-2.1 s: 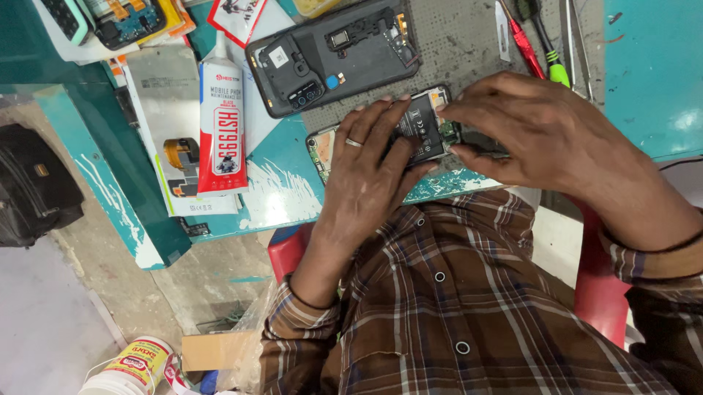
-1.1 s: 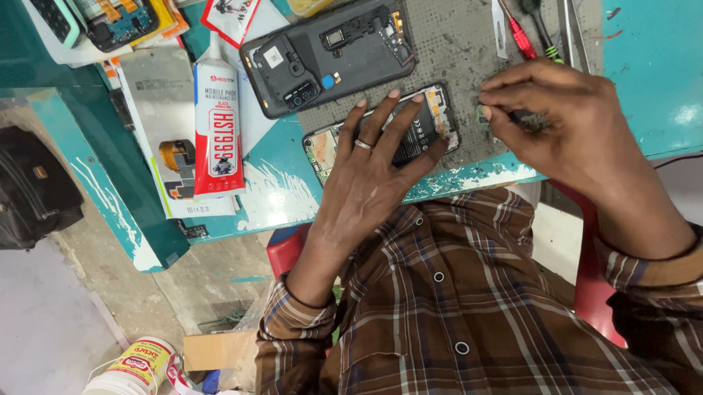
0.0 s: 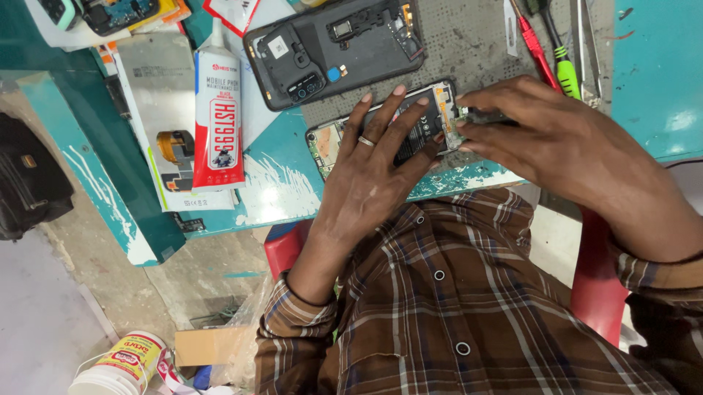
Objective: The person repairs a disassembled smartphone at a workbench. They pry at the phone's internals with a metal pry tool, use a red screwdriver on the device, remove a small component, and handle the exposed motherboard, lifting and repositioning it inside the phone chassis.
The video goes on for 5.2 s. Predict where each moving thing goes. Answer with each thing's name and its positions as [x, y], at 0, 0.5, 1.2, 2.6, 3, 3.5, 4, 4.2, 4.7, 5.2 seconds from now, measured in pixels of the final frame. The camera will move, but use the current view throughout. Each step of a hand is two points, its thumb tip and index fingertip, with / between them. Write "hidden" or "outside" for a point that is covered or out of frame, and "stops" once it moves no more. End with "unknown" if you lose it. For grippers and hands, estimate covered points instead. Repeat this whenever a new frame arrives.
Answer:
small green circuit board: [462, 118] [454, 135] [456, 125] [452, 122] [456, 125] [452, 133] [460, 132] [461, 133] [459, 131] [463, 126]
left hand: [428, 167]/[437, 147] [428, 166]/[438, 148] [420, 164]/[446, 137] [424, 166]/[442, 143] [434, 171]/[437, 147] [432, 209]/[409, 164] [441, 212]/[426, 173] [428, 219]/[402, 182] [433, 213]/[400, 169] [433, 215]/[401, 170]
right hand: [481, 164]/[466, 133] [501, 150]/[453, 103] [475, 157]/[466, 107] [472, 155]/[473, 145] [477, 135]/[462, 111] [456, 131]/[460, 119] [465, 130]/[468, 115] [466, 131]/[472, 119] [460, 124]/[470, 112] [464, 123]/[475, 104]

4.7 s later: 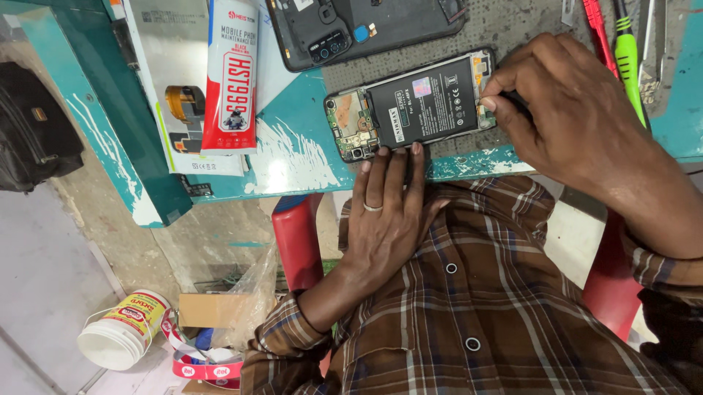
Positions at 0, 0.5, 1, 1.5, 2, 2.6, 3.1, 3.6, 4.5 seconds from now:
small green circuit board: [487, 112] [491, 106] hidden hidden hidden [498, 88] [489, 105] stops
left hand: [447, 198]/[417, 149] [447, 200]/[418, 150] [427, 206]/[386, 159] [426, 192]/[406, 144] [418, 190]/[398, 149] [463, 193]/[447, 141] [438, 184]/[451, 136] [446, 185]/[467, 130] [463, 179]/[472, 116]
right hand: [489, 104]/[502, 91] [493, 103]/[508, 83] [447, 153]/[424, 145] [448, 158]/[428, 150] [446, 153]/[422, 143] [477, 142]/[467, 135] [522, 107]/[512, 94] [508, 111]/[501, 95] [492, 123]/[488, 105]

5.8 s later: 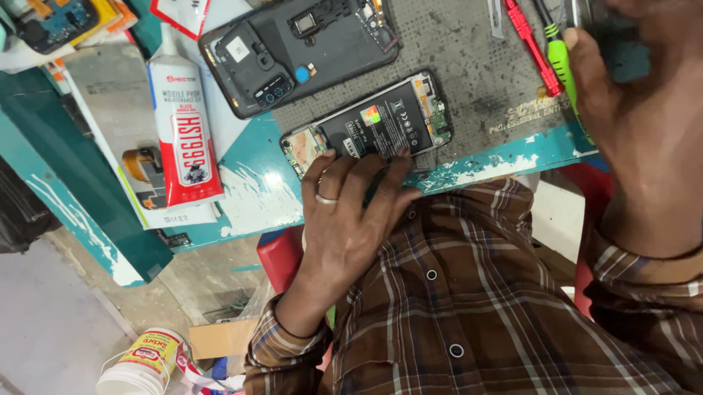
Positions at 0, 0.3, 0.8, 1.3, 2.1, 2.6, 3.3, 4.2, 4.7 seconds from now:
metal tweezers: [578, 13] [589, 33] [611, 73] [570, 82] [571, 81] [579, 76] [551, 68] [558, 96] [555, 81]
left hand: [415, 191]/[404, 154] [401, 191]/[415, 162] [423, 177]/[415, 166] [411, 170]/[411, 155] [404, 179]/[426, 143] [428, 193]/[429, 143] [432, 198]/[431, 153] [422, 190]/[423, 159] [421, 188]/[426, 155]
right hand: [602, 52]/[615, 30] [641, 31]/outside [583, 106]/[587, 68] [527, 120]/[539, 82] [527, 119]/[538, 82] [535, 103]/[581, 48] [488, 103]/[545, 51] [482, 116]/[531, 85] [493, 107]/[553, 65]

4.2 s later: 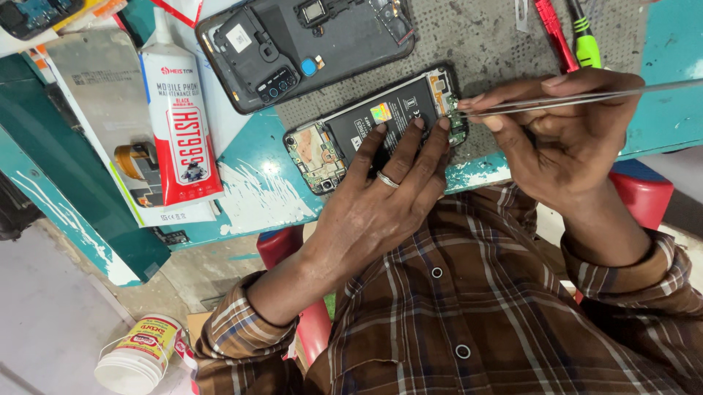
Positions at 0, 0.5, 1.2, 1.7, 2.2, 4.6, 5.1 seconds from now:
metal tweezers: [582, 99] [581, 83] [491, 57] [491, 59] [487, 57] hidden hidden
black plastic speaker cover: [327, 9] [327, 9] [327, 9] [327, 9] [327, 9] hidden [415, 11]
left hand: [428, 187]/[430, 156] [426, 186]/[433, 152] [435, 179]/[421, 168] [432, 179]/[420, 167] [429, 181]/[424, 164] [438, 184]/[444, 140] [461, 193]/[452, 134]
right hand: [494, 114]/[550, 84] [506, 105]/[577, 63] [472, 113]/[473, 103] [476, 115]/[474, 104] [466, 112]/[470, 106] unknown

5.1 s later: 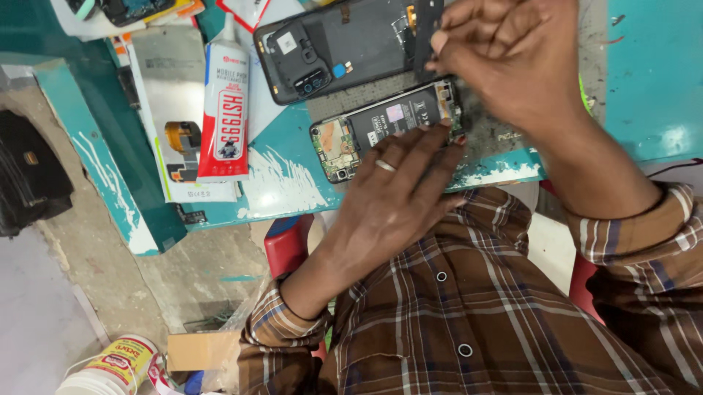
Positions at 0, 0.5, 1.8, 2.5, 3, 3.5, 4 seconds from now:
black plastic speaker cover: [426, 39] [411, 86] [457, 124] [453, 120] [452, 122] [454, 119] hidden
left hand: [458, 201]/[453, 143] [411, 126]/[386, 92] [429, 167]/[431, 143] [449, 158]/[445, 133] [444, 157]/[440, 134] [436, 153]/[440, 128] [450, 133]/[449, 137]
right hand: [443, 34]/[472, 28] [414, 66]/[425, 46] [487, 159]/[458, 79] [476, 152]/[444, 69] [472, 149]/[446, 68] [469, 154]/[458, 49] [517, 153]/[537, 76]

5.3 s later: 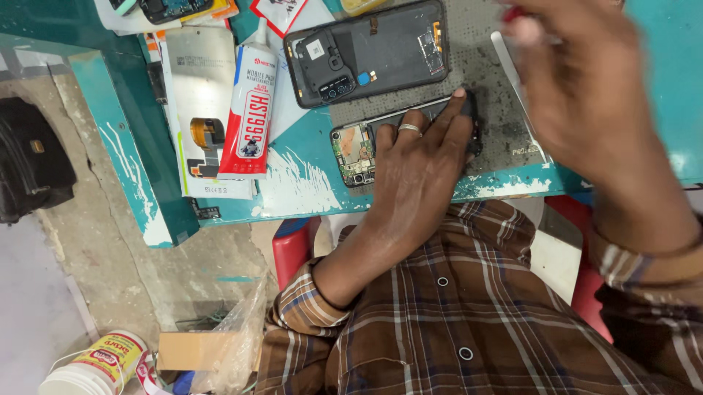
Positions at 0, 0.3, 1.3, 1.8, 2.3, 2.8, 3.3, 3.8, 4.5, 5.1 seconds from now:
red screwdriver: [514, 15] [463, 16] [524, 170] [512, 163] [576, 163] [550, 170] [547, 173] [546, 174] [538, 181] [537, 189]
left hand: [462, 154]/[454, 137] [470, 154]/[461, 139] [461, 166]/[461, 109] [466, 167]/[463, 99] stops
right hand: [534, 35]/[524, 27] [430, 46]/[449, 28] [491, 166]/[532, 151] [486, 164]/[512, 129] [570, 156]/[620, 133] [544, 166]/[612, 172] [539, 169]/[605, 178] [538, 171]/[606, 181] [526, 184]/[584, 191] [529, 201]/[574, 185]

